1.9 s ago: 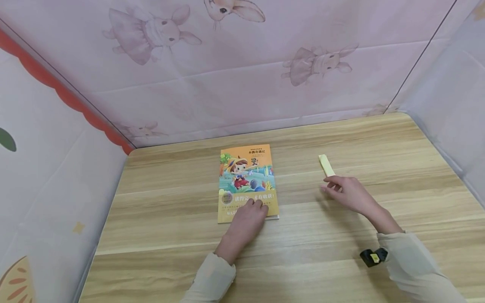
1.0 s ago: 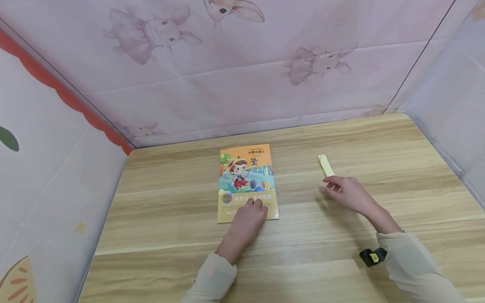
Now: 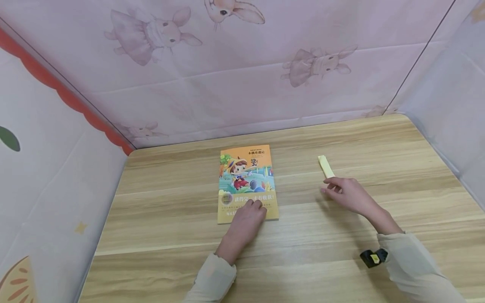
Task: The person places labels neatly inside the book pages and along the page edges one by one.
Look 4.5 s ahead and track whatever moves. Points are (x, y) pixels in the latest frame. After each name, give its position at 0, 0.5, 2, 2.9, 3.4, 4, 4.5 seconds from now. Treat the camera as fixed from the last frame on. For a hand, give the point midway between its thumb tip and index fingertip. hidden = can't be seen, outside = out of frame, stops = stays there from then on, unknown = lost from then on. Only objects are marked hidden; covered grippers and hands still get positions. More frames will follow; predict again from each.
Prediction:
left hand: (258, 214) (258, 215) (254, 211) (240, 209) (236, 206) (229, 206) (221, 205)
right hand: (319, 186) (320, 186) (319, 186) (320, 186) (320, 186) (317, 187) (302, 182)

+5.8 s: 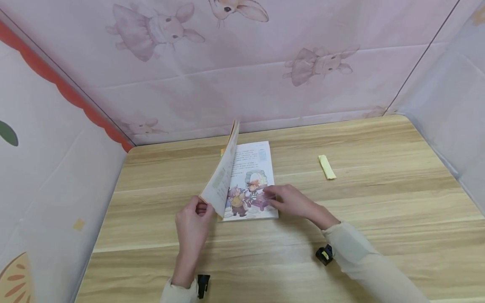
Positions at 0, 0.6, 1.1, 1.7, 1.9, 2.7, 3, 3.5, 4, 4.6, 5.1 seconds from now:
orange illustrated children's book: (239, 178) (237, 176) (237, 175) (236, 176) (235, 176) (234, 175) (233, 175) (231, 175) (231, 176) (229, 176) (226, 176)
left hand: (204, 206) (203, 205) (202, 205) (203, 205) (202, 206) (200, 202) (199, 201) (191, 197) (199, 191) (208, 185) (206, 188)
right hand: (261, 197) (240, 183) (228, 183) (222, 184) (221, 184) (220, 183) (220, 184) stops

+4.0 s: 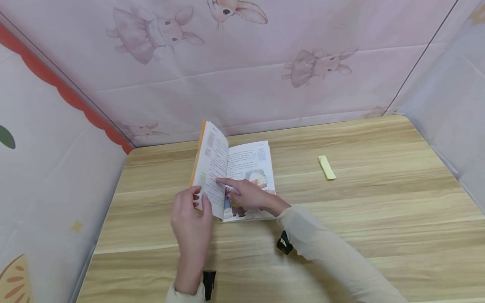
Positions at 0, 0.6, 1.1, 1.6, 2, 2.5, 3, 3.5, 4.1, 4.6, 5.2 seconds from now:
orange illustrated children's book: (230, 177) (228, 177) (226, 178) (223, 180) stops
left hand: (199, 192) (208, 186) (206, 189) (204, 193) (202, 195) (200, 198) stops
right hand: (219, 187) (220, 187) (221, 189) (226, 189) (235, 191) (240, 191) (241, 192) (241, 192) (242, 192) (249, 189) (257, 187)

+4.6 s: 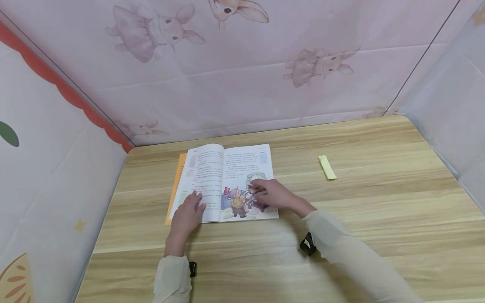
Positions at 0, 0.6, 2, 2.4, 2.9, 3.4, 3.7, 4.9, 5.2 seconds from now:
right hand: (249, 189) (258, 186) (285, 170) (302, 164) (322, 161) (325, 169) stops

